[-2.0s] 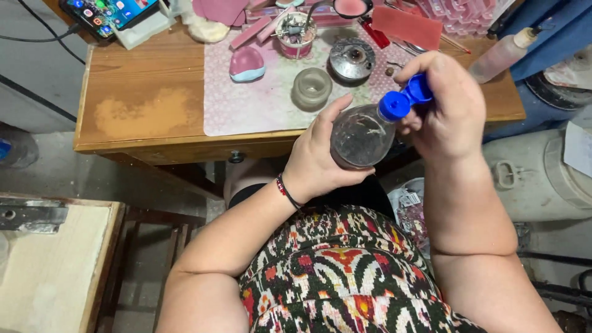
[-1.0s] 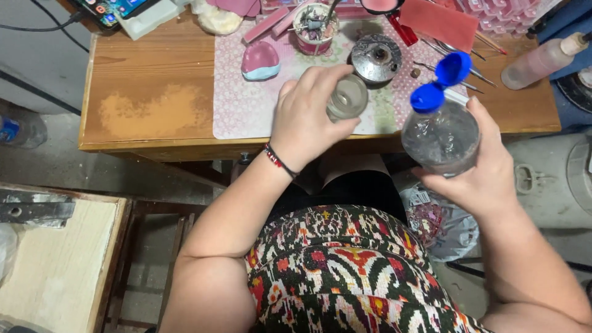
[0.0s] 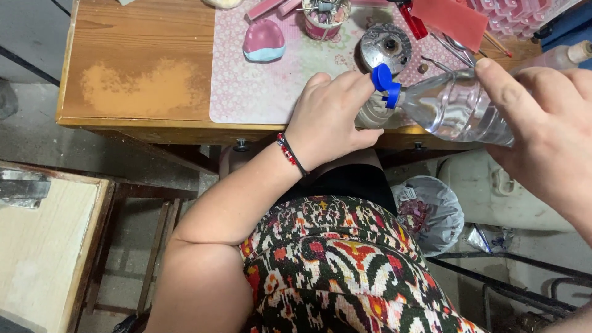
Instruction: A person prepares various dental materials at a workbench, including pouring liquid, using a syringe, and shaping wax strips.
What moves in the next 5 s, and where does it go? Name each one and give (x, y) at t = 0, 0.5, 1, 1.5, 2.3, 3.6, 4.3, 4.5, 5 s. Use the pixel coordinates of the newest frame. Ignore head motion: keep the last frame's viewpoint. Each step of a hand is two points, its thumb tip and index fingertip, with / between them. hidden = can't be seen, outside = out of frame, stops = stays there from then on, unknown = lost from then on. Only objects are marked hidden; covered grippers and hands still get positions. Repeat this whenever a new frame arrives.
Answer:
clear plastic bottle with blue flip cap: (467, 108) (468, 104) (466, 103) (467, 104) (467, 104) (472, 108) (441, 127) (438, 127) (429, 143)
small glass jar: (375, 110) (374, 110) (373, 111) (373, 110) (372, 110) (373, 110) (365, 97) (350, 81) (331, 77)
left hand: (378, 133)/(378, 84) (376, 133)/(376, 90) (377, 132)/(373, 90) (377, 133)/(374, 90) (377, 133)/(375, 88) (377, 134)/(370, 91) (374, 122)/(377, 67) (367, 105)/(362, 54) (337, 103)/(339, 53)
right hand: (482, 123)/(485, 64) (489, 104)/(485, 55) (499, 107)/(482, 54) (504, 110)/(486, 56) (494, 104)/(485, 56) (495, 132)/(491, 64) (428, 172)/(452, 83) (420, 164)/(456, 77) (401, 178)/(445, 100)

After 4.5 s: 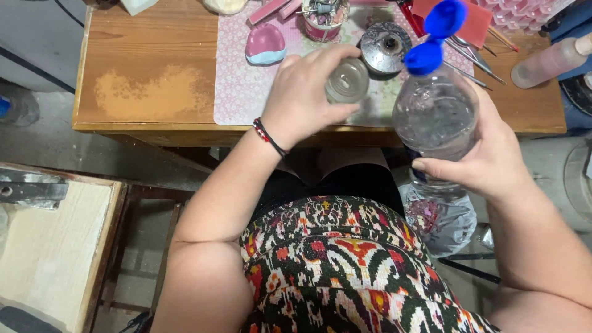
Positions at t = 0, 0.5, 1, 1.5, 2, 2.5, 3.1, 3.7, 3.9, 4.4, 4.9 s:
clear plastic bottle with blue flip cap: (437, 125) (427, 141) (459, 166) (517, 208) (567, 226) (520, 158) hidden hidden hidden hidden hidden
small glass jar: (347, 81) (330, 78) stops
plastic syringe: hidden (464, 95) (464, 95) (464, 95) (464, 95) (464, 95) (464, 95) (464, 95) (464, 95) (475, 104) (391, 66)
left hand: (365, 105)/(358, 55) (336, 104)/(337, 54) (399, 208)/(410, 113) (440, 234)/(482, 176) (481, 253)/(539, 193) (443, 142)/(437, 141) (454, 152)/(439, 145) (451, 155)/(431, 147) (459, 159)/(428, 151) (402, 181)/(383, 172) (339, 100)/(326, 62)
right hand: (419, 163)/(453, 74) (400, 177)/(443, 98) (420, 194)/(478, 126) outside outside (531, 157)/(547, 147) (486, 99)/(482, 97) (572, 137)/(581, 134) outside (483, 111)/(488, 106) (404, 84)/(419, 70)

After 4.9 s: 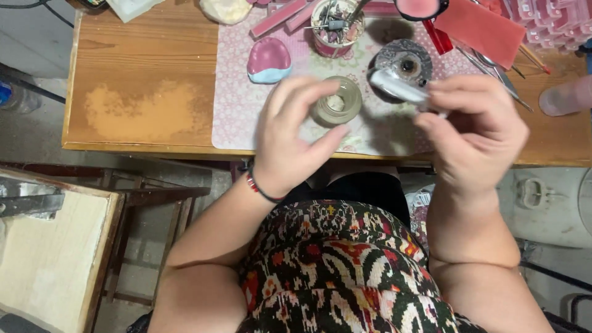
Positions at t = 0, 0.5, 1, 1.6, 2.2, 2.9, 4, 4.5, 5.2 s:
small glass jar: (337, 101) (340, 98) (344, 95) (342, 96) (341, 98) (341, 100) (349, 90) (349, 92) (342, 97)
plastic syringe: (405, 91) (364, 107) (377, 111) (399, 100) (507, 81) (486, 76) (363, 101) (379, 104) (433, 91)
left hand: (347, 122)/(335, 84) (348, 108)/(361, 93) (345, 108)/(354, 98) (357, 112)/(354, 66) (358, 112)/(349, 58) (357, 112)/(349, 58) (350, 107)/(356, 92) (344, 106)/(357, 95) (358, 109)/(349, 61)
right hand: (417, 112)/(435, 98) (362, 119)/(375, 103) (422, 133)/(445, 109) (398, 104)/(408, 91) (518, 78)/(532, 77) (495, 74)/outside (368, 104)/(382, 98) (433, 117)/(471, 113) (435, 87)/(471, 77)

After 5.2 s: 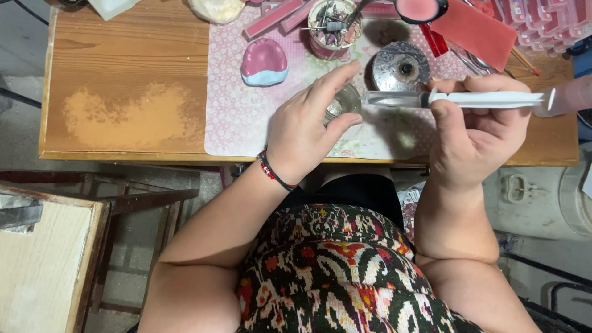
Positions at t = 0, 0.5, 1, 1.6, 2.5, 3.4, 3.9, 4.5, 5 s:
small glass jar: (342, 104) (342, 104) (341, 104) (341, 104) (348, 101) (340, 104) (340, 105) (338, 104) (352, 119)
plastic syringe: (437, 99) (503, 93) (481, 83) (460, 83) (383, 113) (502, 96) (481, 86) (460, 87) (365, 126)
left hand: (358, 116)/(351, 68) (357, 116)/(352, 66) (357, 117)/(351, 67) (356, 117)/(350, 67) (344, 113)/(358, 99) (355, 116)/(350, 71) (356, 118)/(349, 70) (356, 120)/(343, 67) (352, 133)/(368, 100)
right hand: (440, 96)/(476, 87) (514, 87)/(548, 86) (490, 78)/outside (491, 77)/(506, 72) (428, 131)/(453, 124) (509, 91)/(548, 88) (487, 81)/outside (491, 84)/(516, 67) (386, 142)/(388, 131)

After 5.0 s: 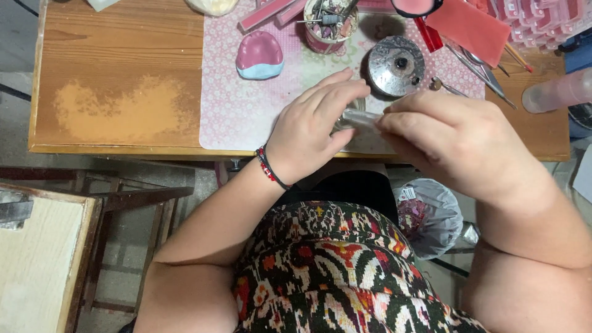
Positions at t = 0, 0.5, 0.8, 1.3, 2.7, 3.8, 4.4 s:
small glass jar: (349, 113) (357, 118) (358, 120) (358, 120) (342, 99) (347, 111) (348, 113)
plastic syringe: (363, 118) (368, 122) (374, 125) (387, 150) (452, 80) (362, 112) (365, 113)
left hand: (349, 127)/(366, 93) (352, 134)/(371, 98) (353, 135)/(372, 101) (349, 132)/(372, 105) (343, 119)/(351, 72) (340, 126)/(362, 91) (339, 128)/(364, 96)
right hand: (383, 135)/(386, 124) (407, 141)/(409, 144) (410, 152)/(402, 148) (391, 164)/(370, 146) (484, 75)/(495, 73) (393, 126)/(377, 117) (398, 132)/(389, 125)

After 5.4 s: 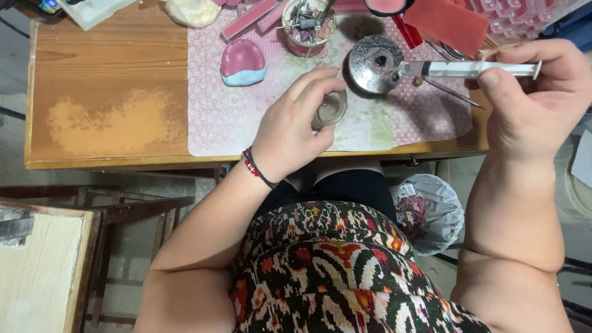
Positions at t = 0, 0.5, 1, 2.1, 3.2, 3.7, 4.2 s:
plastic syringe: (462, 69) (451, 74) (429, 70) (340, 110) (452, 74) (440, 67) (413, 95)
left hand: (322, 124)/(342, 87) (322, 123)/(339, 86) (320, 123)/(337, 86) (321, 126)/(342, 92) (323, 121)/(331, 80) (324, 122)/(331, 80) (329, 120)/(329, 73)
right hand: (483, 66)/(508, 58) (460, 72)/(514, 37) (457, 63)/(473, 58) (370, 125)/(360, 112) (466, 70)/(481, 61) (456, 66)/(494, 38) (443, 97)/(464, 95)

